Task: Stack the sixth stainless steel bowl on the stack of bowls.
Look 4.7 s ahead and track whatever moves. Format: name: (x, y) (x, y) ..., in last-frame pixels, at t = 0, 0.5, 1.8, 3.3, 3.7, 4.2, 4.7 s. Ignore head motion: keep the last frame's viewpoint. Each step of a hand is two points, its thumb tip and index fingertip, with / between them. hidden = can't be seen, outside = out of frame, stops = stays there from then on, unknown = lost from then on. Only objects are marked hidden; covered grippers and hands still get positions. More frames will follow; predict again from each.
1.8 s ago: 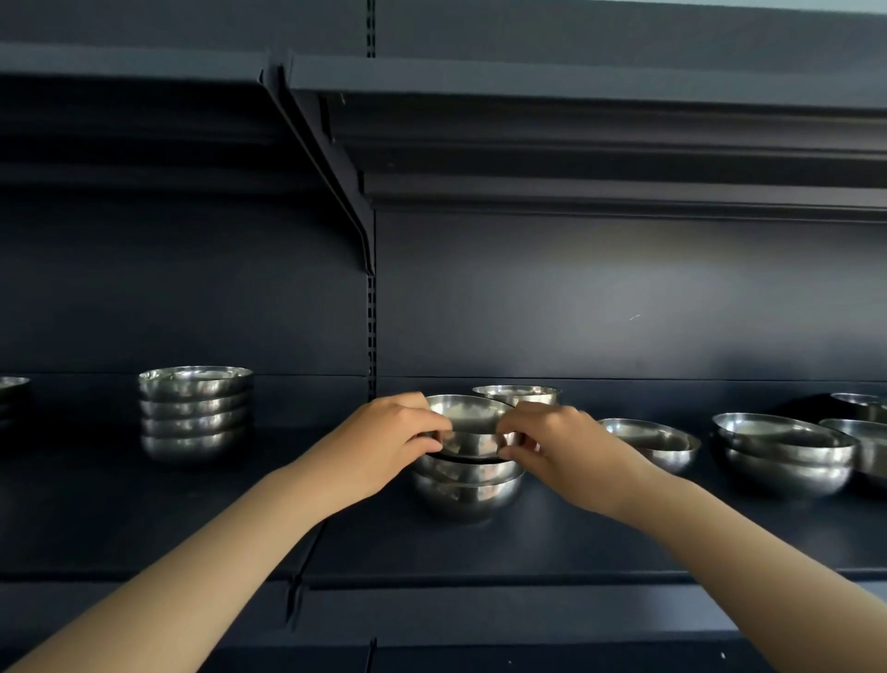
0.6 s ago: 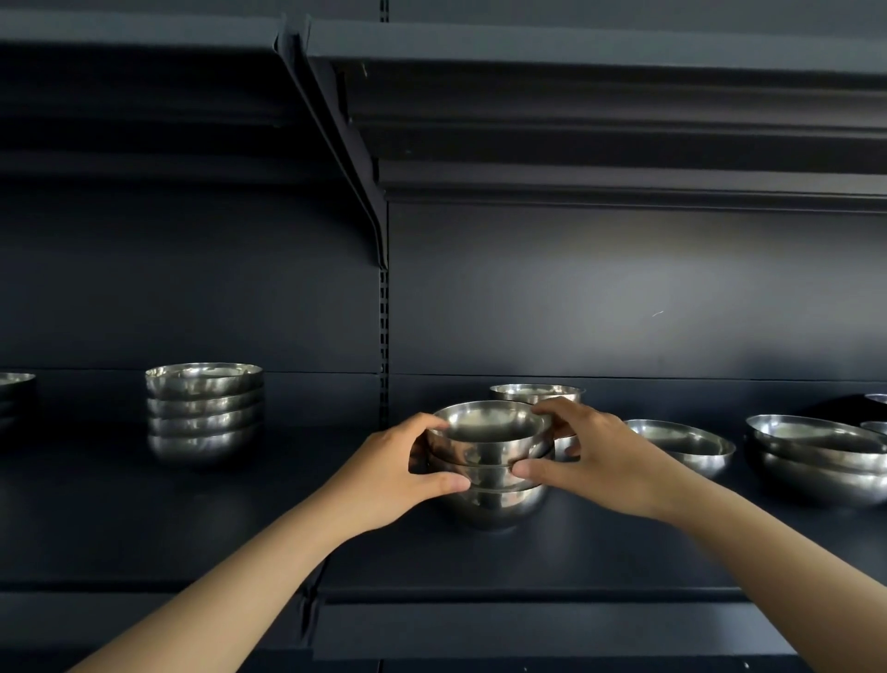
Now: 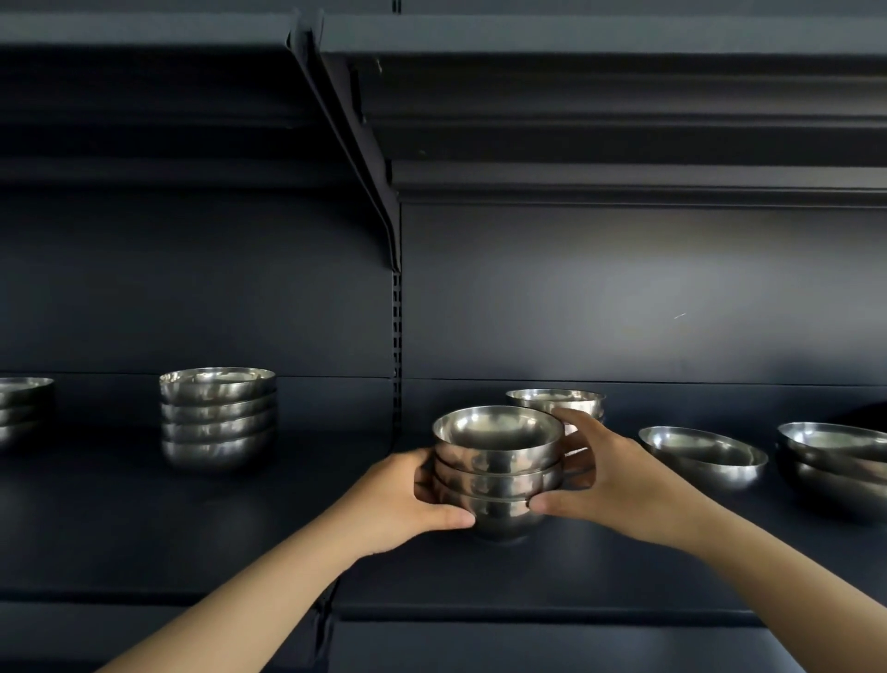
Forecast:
rounded steel bowl: (498, 440) (420, 404) stops
pair of nested rounded steel bowls: (498, 501) (418, 444) stops
rounded steel bowl: (704, 458) (704, 458) (704, 458) (704, 458) (704, 458) (713, 452) (791, 392)
left hand: (472, 522)/(466, 479) (398, 459)/(393, 439) (567, 416)/(507, 374) (567, 442)/(549, 421) (564, 428)/(530, 377) (683, 478)/(682, 458) (750, 422)/(743, 420)
right hand: (529, 514)/(535, 420) (426, 446)/(463, 378) (601, 408)/(599, 374) (592, 420)/(590, 403) (660, 425)/(667, 420) (719, 476)/(721, 474) (802, 417)/(803, 418)

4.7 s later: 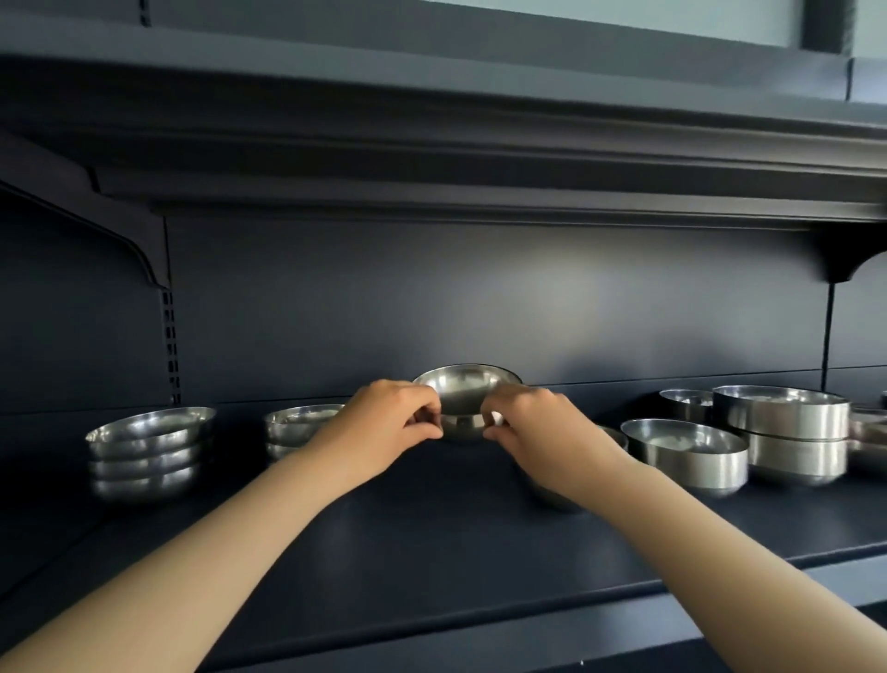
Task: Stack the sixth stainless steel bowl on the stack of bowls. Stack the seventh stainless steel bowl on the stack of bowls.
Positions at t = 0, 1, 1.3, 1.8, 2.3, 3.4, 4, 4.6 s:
rounded steel bowl: (466, 398) (591, 425) (587, 431) (578, 430) (570, 431) (477, 423) stops
pair of nested rounded steel bowls: (571, 479) (571, 479) (571, 479) (571, 479) (569, 481) (488, 467) stops
straight-sided steel bowl: (686, 455) (686, 455) (686, 455) (686, 455) (686, 455) (634, 462) (659, 377) (746, 372)
left hand: (444, 429)/(436, 428) (561, 443)/(556, 445) (558, 447)/(560, 436) (558, 446)/(553, 431) (575, 503)/(551, 464) (680, 482)/(677, 425) (733, 404)/(736, 393) (807, 383)/(825, 381)
right hand: (482, 421)/(485, 422) (605, 440)/(601, 442) (610, 444)/(596, 437) (601, 442)/(601, 422) (591, 463)/(605, 435) (707, 461)/(685, 428) (787, 384)/(780, 375) (849, 373)/(845, 371)

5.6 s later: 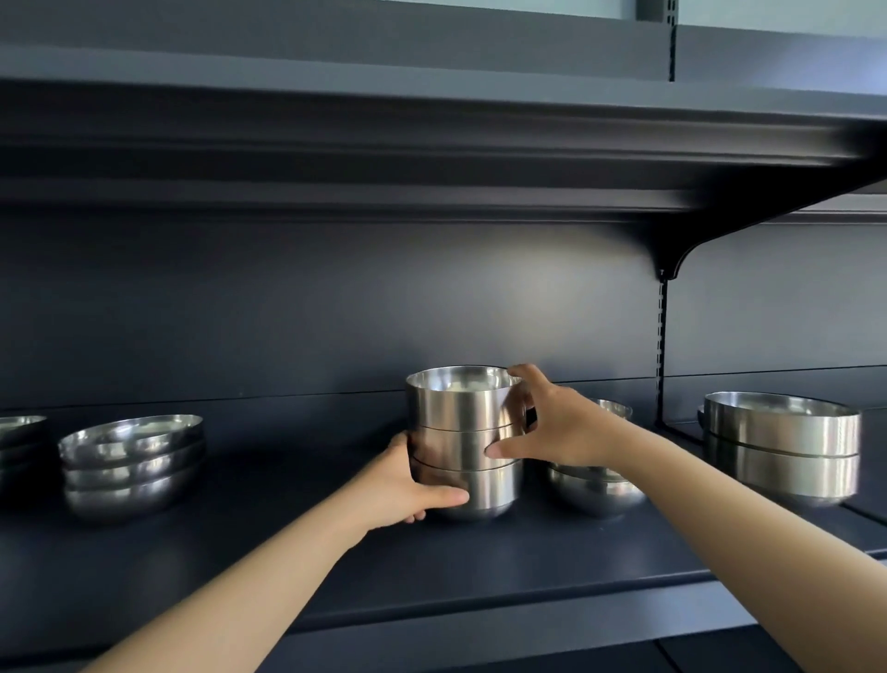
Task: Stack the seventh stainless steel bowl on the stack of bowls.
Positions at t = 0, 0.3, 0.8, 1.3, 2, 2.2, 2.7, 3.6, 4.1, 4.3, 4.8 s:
straight-sided steel bowl: (466, 398) (407, 400) (332, 396) stops
pair of nested straight-sided steel bowls: (467, 473) (408, 475) (331, 466) (338, 461) stops
pair of nested rounded steel bowls: (596, 484) (596, 484) (596, 484) (596, 484) (600, 469) (589, 470) (455, 477) (446, 469) stops
straight-sided steel bowl: (610, 412) (610, 412) (610, 412) (610, 412) (610, 412) (610, 412) (610, 412) (592, 421) (599, 395) (666, 349) (759, 363)
left hand: (469, 497)/(435, 446) (405, 495)/(375, 442) (313, 500)/(282, 435) (356, 504)/(355, 499) (602, 492)/(591, 481) (583, 495)/(575, 485) (452, 501)/(439, 490) (584, 426)/(585, 403) (595, 409)/(592, 401) (660, 361)/(659, 353) (754, 366)/(750, 359)
right hand: (483, 453)/(499, 376) (415, 454)/(445, 370) (341, 446)/(364, 371) (481, 463)/(482, 426) (647, 469)/(634, 464) (628, 472)/(628, 472) (500, 470)/(493, 472) (607, 424)/(584, 404) (632, 397)/(615, 392) (694, 346)/(683, 349) (795, 359)/(793, 367)

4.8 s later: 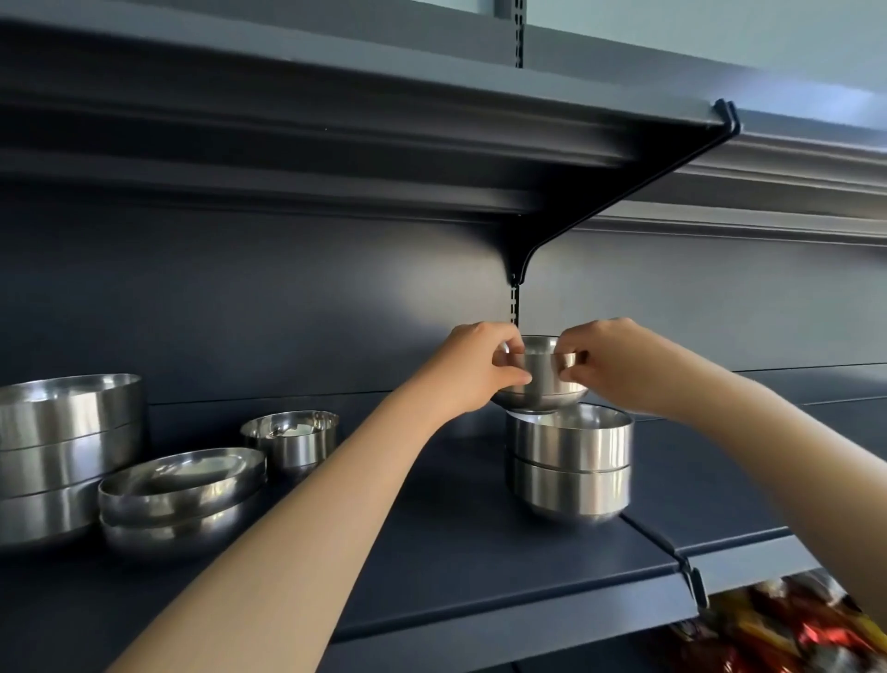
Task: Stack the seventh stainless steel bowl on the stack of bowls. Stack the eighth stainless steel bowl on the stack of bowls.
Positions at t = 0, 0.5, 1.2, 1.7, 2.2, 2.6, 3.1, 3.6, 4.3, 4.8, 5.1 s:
straight-sided steel bowl: (541, 372) (562, 377) (572, 392) stops
straight-sided steel bowl: (290, 441) (290, 441) (290, 441) (290, 441) (302, 438) (339, 406) (472, 335) (567, 341) (554, 363) (557, 364) (578, 365)
left hand: (528, 375)/(521, 368) (550, 382)/(545, 373) (565, 403)/(556, 396) (426, 386)/(427, 363) (298, 446)/(301, 433) (321, 403)/(323, 394) (493, 327)/(484, 318) (597, 329)/(588, 320) (587, 364)/(590, 361) (599, 359)/(600, 362) (635, 341)/(631, 326)
right hand: (562, 368)/(560, 377) (585, 377)/(578, 380) (591, 401)/(594, 407) (478, 369)/(470, 358) (342, 440)/(325, 430) (357, 397)/(343, 390) (503, 318)/(490, 309) (609, 326)/(599, 325) (599, 356)/(581, 346) (604, 348)/(599, 352) (625, 329)/(609, 330)

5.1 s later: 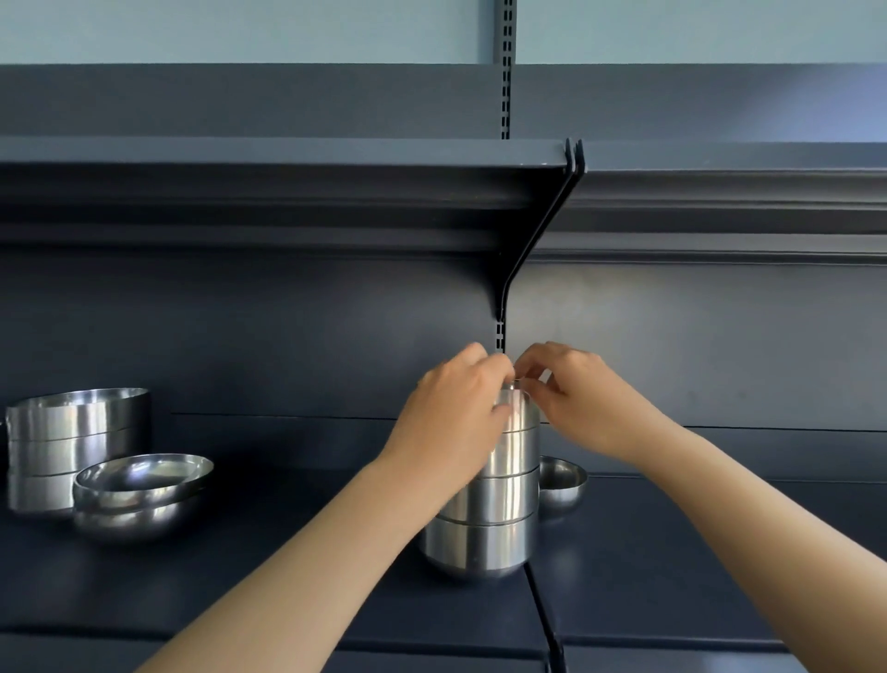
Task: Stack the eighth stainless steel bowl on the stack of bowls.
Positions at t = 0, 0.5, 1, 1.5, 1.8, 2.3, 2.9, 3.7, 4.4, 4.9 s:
straight-sided steel bowl: (504, 409) (440, 397) stops
rounded steel bowl: (559, 486) (552, 485) (547, 484) (542, 484) (567, 474) (408, 547) (52, 453) (132, 455) (136, 461) (144, 462)
left hand: (509, 390)/(512, 374) (543, 489)/(553, 450) (527, 492)/(527, 472) (532, 494)/(533, 506) (557, 481)/(557, 482) (405, 536)/(396, 519) (0, 456)/(15, 439) (96, 465)/(107, 454) (101, 502)/(90, 475) (104, 502)/(99, 476)
right hand: (522, 375)/(510, 375) (590, 452)/(561, 429) (561, 472)/(545, 464) (558, 488)/(564, 495) (586, 474)/(583, 480) (423, 505)/(413, 517) (90, 444)/(88, 455) (142, 477)/(135, 479) (146, 479)/(137, 478) (149, 479)/(138, 475)

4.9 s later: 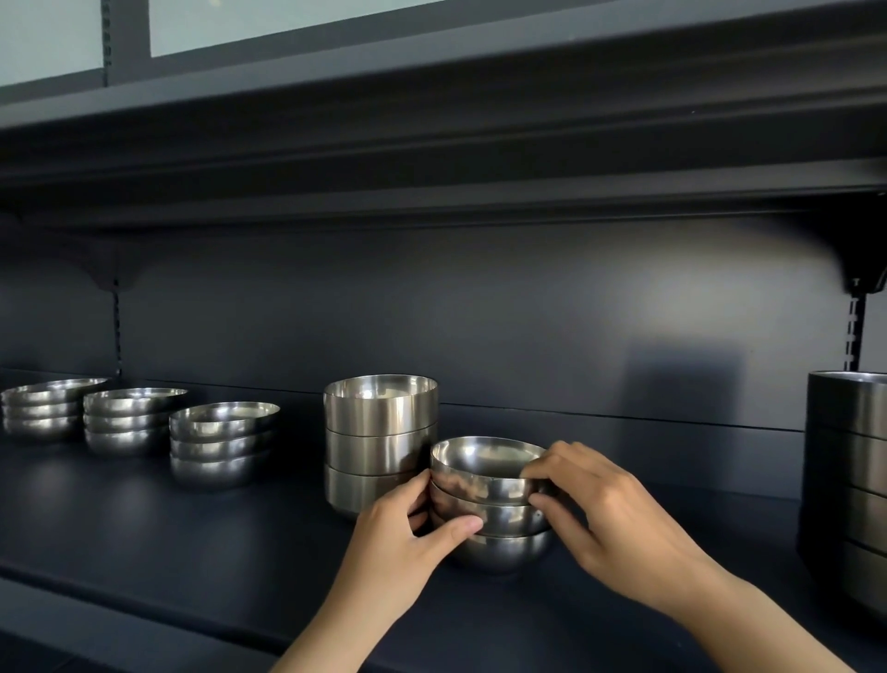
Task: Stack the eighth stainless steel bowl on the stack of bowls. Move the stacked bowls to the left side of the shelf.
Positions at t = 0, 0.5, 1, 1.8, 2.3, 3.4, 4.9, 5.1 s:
straight-sided steel bowl: (847, 458) (847, 458) (847, 458) (847, 458) (871, 476) (870, 473) (504, 500) (441, 504)
straight-sided steel bowl: (848, 402) (848, 402) (848, 402) (848, 402) (875, 412) (872, 402) (519, 396) (454, 403)
pair of nested straight-sided steel bowls: (843, 541) (843, 541) (843, 541) (843, 541) (884, 573) (878, 570) (490, 651) (424, 644)
left hand: (477, 522)/(476, 491) (480, 529)/(476, 488) (478, 522)/(469, 478) (806, 526)/(723, 429) outside/(876, 490) outside/(832, 482) outside/(390, 496) outside/(333, 501)
right hand: (533, 499)/(521, 493) (532, 510)/(522, 478) (546, 491)/(547, 462) outside outside outside (522, 483)/(665, 309) (380, 484)/(551, 323)

